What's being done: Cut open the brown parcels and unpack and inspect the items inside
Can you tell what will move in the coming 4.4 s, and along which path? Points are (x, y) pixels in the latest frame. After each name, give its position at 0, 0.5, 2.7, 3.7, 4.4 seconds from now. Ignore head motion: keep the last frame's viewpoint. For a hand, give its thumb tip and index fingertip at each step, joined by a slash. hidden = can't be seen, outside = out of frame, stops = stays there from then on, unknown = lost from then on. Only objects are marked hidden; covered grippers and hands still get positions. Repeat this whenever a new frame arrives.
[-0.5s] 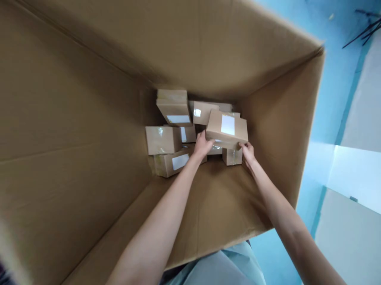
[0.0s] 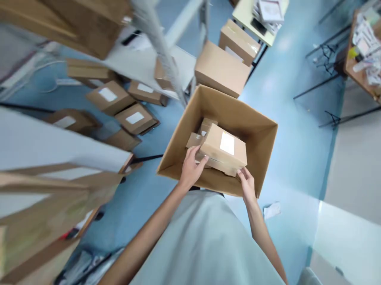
brown parcel with white label and yellowish tape: (223, 150) (127, 214) (39, 212) stops
left hand: (206, 158)/(203, 147) outside unknown
right hand: (238, 171)/(238, 165) (178, 231)/(184, 196) unknown

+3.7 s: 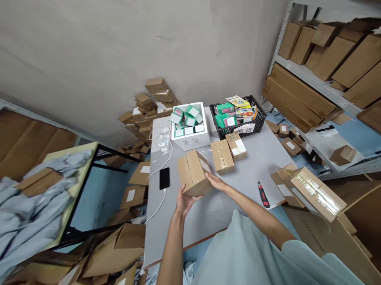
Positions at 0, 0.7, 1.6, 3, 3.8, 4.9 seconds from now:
brown parcel with white label and yellowish tape: (286, 185) (286, 185) (286, 185) (286, 185) (283, 160) (263, 136)
larger brown parcel with long white label: (195, 173) (219, 154) (219, 154) (219, 154) (219, 154) (181, 164)
brown parcel with shiny yellow tape: (316, 195) (310, 185) (257, 145) (252, 140) stops
left hand: (185, 184)/(192, 180) (247, 172)/(244, 168) (270, 161)/(259, 154) (252, 152)/(244, 148) (290, 175)/(281, 165) (196, 170)/(176, 169)
right hand: (203, 172)/(205, 170) (320, 187)/(315, 182) (275, 159)/(274, 148) (265, 147)/(262, 146) (290, 169)/(291, 167) (248, 188)/(249, 187)

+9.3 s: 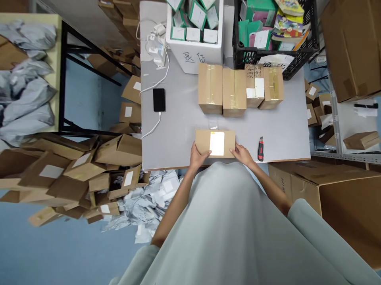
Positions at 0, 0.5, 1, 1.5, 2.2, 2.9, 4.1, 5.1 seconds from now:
brown parcel with white label and yellowish tape: (215, 143) (216, 144) (220, 147) (220, 147) (217, 145) (209, 151) (207, 141) (218, 139)
left hand: (211, 151)/(199, 140) (209, 155)/(201, 149) (204, 148)/(201, 146) (205, 161)/(205, 155) (204, 157)/(202, 150) (193, 148)/(192, 147) (190, 141)/(192, 140) (211, 155)/(214, 144)
right hand: (230, 150)/(231, 143) (230, 158)/(232, 152) (235, 140)/(239, 149) (238, 157)/(237, 151) (230, 157)/(232, 149) (228, 147)/(229, 152) (223, 139)/(226, 138) (223, 132)/(228, 121)

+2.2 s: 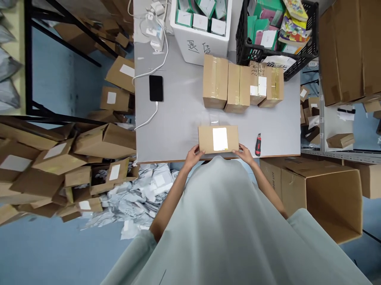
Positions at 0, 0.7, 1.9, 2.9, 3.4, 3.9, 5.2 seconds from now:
brown parcel with white label and yellowish tape: (218, 139) (212, 144) (209, 135) (223, 133) (213, 139) stops
left hand: (205, 150)/(202, 144) (195, 141)/(194, 141) (192, 134)/(192, 133) (215, 149)/(216, 138) (199, 142)/(196, 130) (200, 138)/(200, 128) (204, 157)/(200, 141)
right hand: (231, 151)/(232, 144) (231, 141)/(230, 146) (225, 134)/(227, 133) (229, 127)/(232, 116) (229, 144)/(232, 140) (222, 146)/(227, 141) (222, 158)/(224, 145)

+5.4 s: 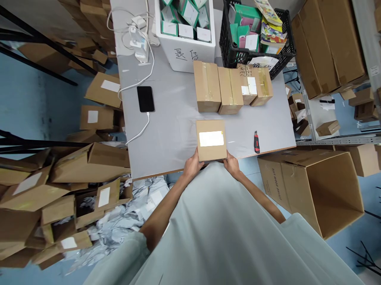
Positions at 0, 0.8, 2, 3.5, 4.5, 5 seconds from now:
brown parcel with white label and yellowish tape: (211, 140) (210, 129) (202, 139) (206, 137) (213, 137) (219, 137)
larger brown parcel with long white label: (207, 86) (207, 86) (207, 86) (232, 86) (231, 83) (231, 83)
brown parcel with yellow tape stripe: (230, 90) (230, 90) (230, 90) (253, 90) (252, 85) (252, 85)
small brown parcel with handwriting and label: (248, 84) (248, 84) (248, 84) (270, 84) (268, 79) (268, 79)
brown parcel with shiny yellow tape: (263, 85) (263, 85) (263, 85) (283, 85) (281, 82) (281, 82)
red and black utility knife: (257, 142) (257, 142) (257, 142) (257, 142) (239, 134) (235, 132)
left hand: (205, 162)/(199, 147) (192, 131)/(193, 126) (179, 134)/(173, 130) (230, 98)/(224, 93) (204, 140)/(195, 133) (213, 144)/(202, 130)
right hand: (225, 159)/(224, 149) (229, 134)/(228, 126) (228, 138)/(227, 134) (271, 101)/(280, 100) (239, 132)/(238, 134) (234, 135)/(236, 135)

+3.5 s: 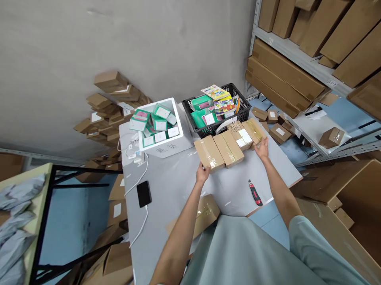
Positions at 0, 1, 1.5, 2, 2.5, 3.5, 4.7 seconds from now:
brown parcel with white label and yellowish tape: (199, 217) (206, 214) (211, 211) (210, 211) (207, 212) (212, 211) (210, 211)
red and black utility knife: (255, 193) (229, 200) (219, 210) (197, 228) (194, 227) hidden (253, 218)
left hand: (212, 164)/(207, 159) (196, 225)/(189, 215) (206, 226)/(194, 209) (204, 227)/(198, 208) (203, 228)/(198, 208) (205, 227)/(198, 209) (233, 213)/(225, 187)
right hand: (253, 144)/(262, 138) (230, 196)/(232, 196) (220, 212)/(226, 205) (200, 229)/(209, 216) (199, 225)/(205, 215) unknown

